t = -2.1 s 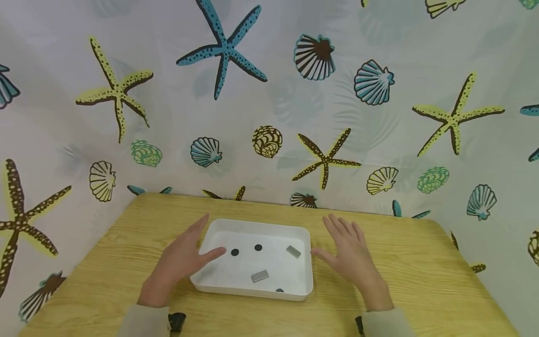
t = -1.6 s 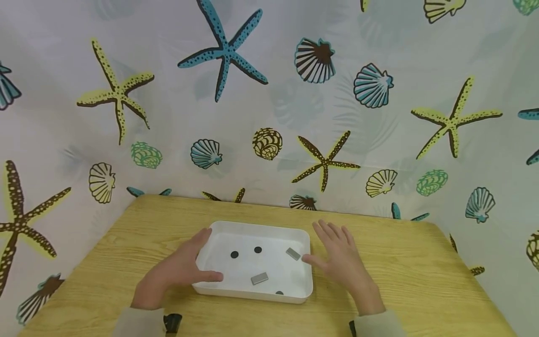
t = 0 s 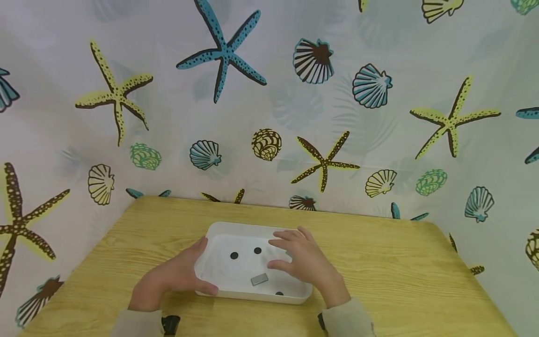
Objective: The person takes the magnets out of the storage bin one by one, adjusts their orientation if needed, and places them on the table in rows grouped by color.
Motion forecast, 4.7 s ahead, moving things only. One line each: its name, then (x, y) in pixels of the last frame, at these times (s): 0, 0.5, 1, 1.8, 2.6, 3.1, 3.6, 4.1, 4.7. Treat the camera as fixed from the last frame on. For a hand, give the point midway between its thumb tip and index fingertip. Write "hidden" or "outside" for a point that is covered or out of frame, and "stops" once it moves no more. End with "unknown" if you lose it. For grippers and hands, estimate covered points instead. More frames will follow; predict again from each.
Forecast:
rectangular silver magnet: (259, 279) (259, 279) (259, 279) (258, 279) (257, 280) (258, 282) (259, 282) (260, 281) (269, 265)
right hand: (255, 245) (248, 250) (246, 259) (248, 269) (249, 269) (253, 272) (254, 273) (254, 271) (261, 258)

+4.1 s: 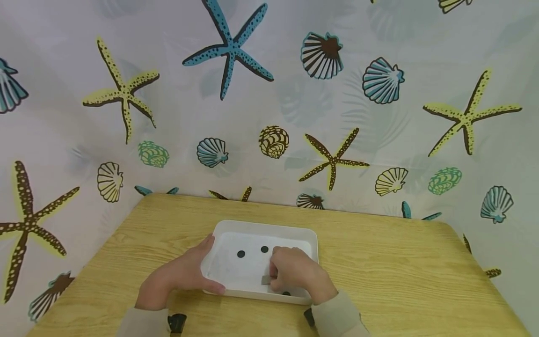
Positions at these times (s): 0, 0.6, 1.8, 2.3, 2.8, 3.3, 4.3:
rectangular silver magnet: (267, 280) (276, 264) (309, 258) (328, 256) (337, 253) (339, 254) (343, 262)
right hand: (261, 270) (267, 257) (297, 253) (313, 250) (321, 248) (323, 249) (327, 255)

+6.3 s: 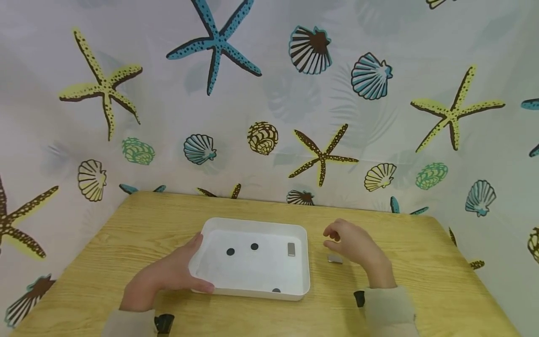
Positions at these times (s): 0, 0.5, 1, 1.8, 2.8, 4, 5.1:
rectangular silver magnet: (291, 249) (291, 249) (291, 249) (291, 249) (284, 264) (283, 257) (292, 226)
right hand: (306, 234) (286, 233) (274, 236) (275, 243) (274, 256) (273, 251) (282, 222)

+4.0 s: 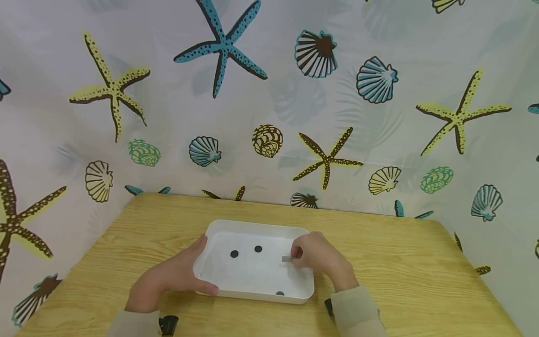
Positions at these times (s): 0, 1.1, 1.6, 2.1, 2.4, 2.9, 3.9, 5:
rectangular silver magnet: (287, 259) (296, 228) (304, 219) (316, 217) (332, 218) (362, 222) (391, 226) (383, 242)
right hand: (277, 253) (286, 224) (293, 215) (304, 212) (318, 214) (345, 218) (370, 222) (362, 238)

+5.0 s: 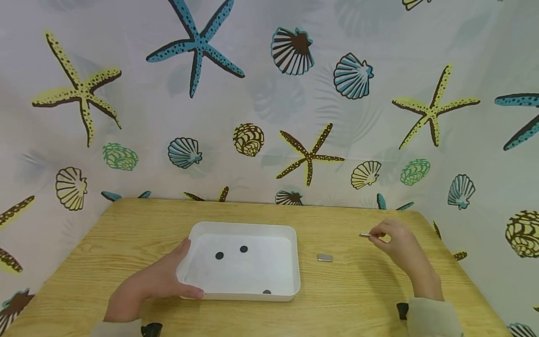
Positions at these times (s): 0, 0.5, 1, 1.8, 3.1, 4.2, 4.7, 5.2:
rectangular silver magnet: (365, 236) (364, 247) (360, 255) (358, 262) stops
right hand: (345, 233) (342, 241) (340, 248) (338, 254) (336, 250) (326, 237) (306, 232) (284, 230)

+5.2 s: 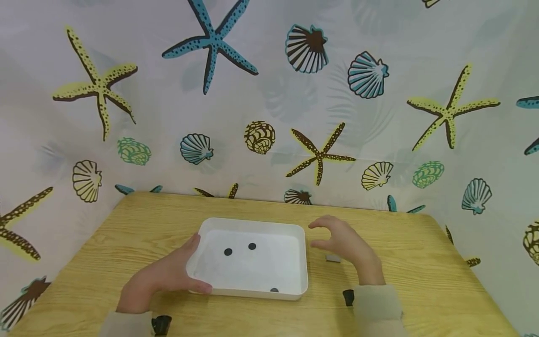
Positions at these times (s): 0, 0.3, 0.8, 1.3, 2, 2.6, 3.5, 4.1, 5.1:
round black magnet: (274, 290) (274, 290) (274, 290) (274, 290) (274, 290) (274, 289) (273, 283) (279, 268) (293, 257)
right hand: (292, 228) (285, 232) (271, 245) (264, 262) (263, 274) (260, 277) (262, 272) (265, 260) (278, 249)

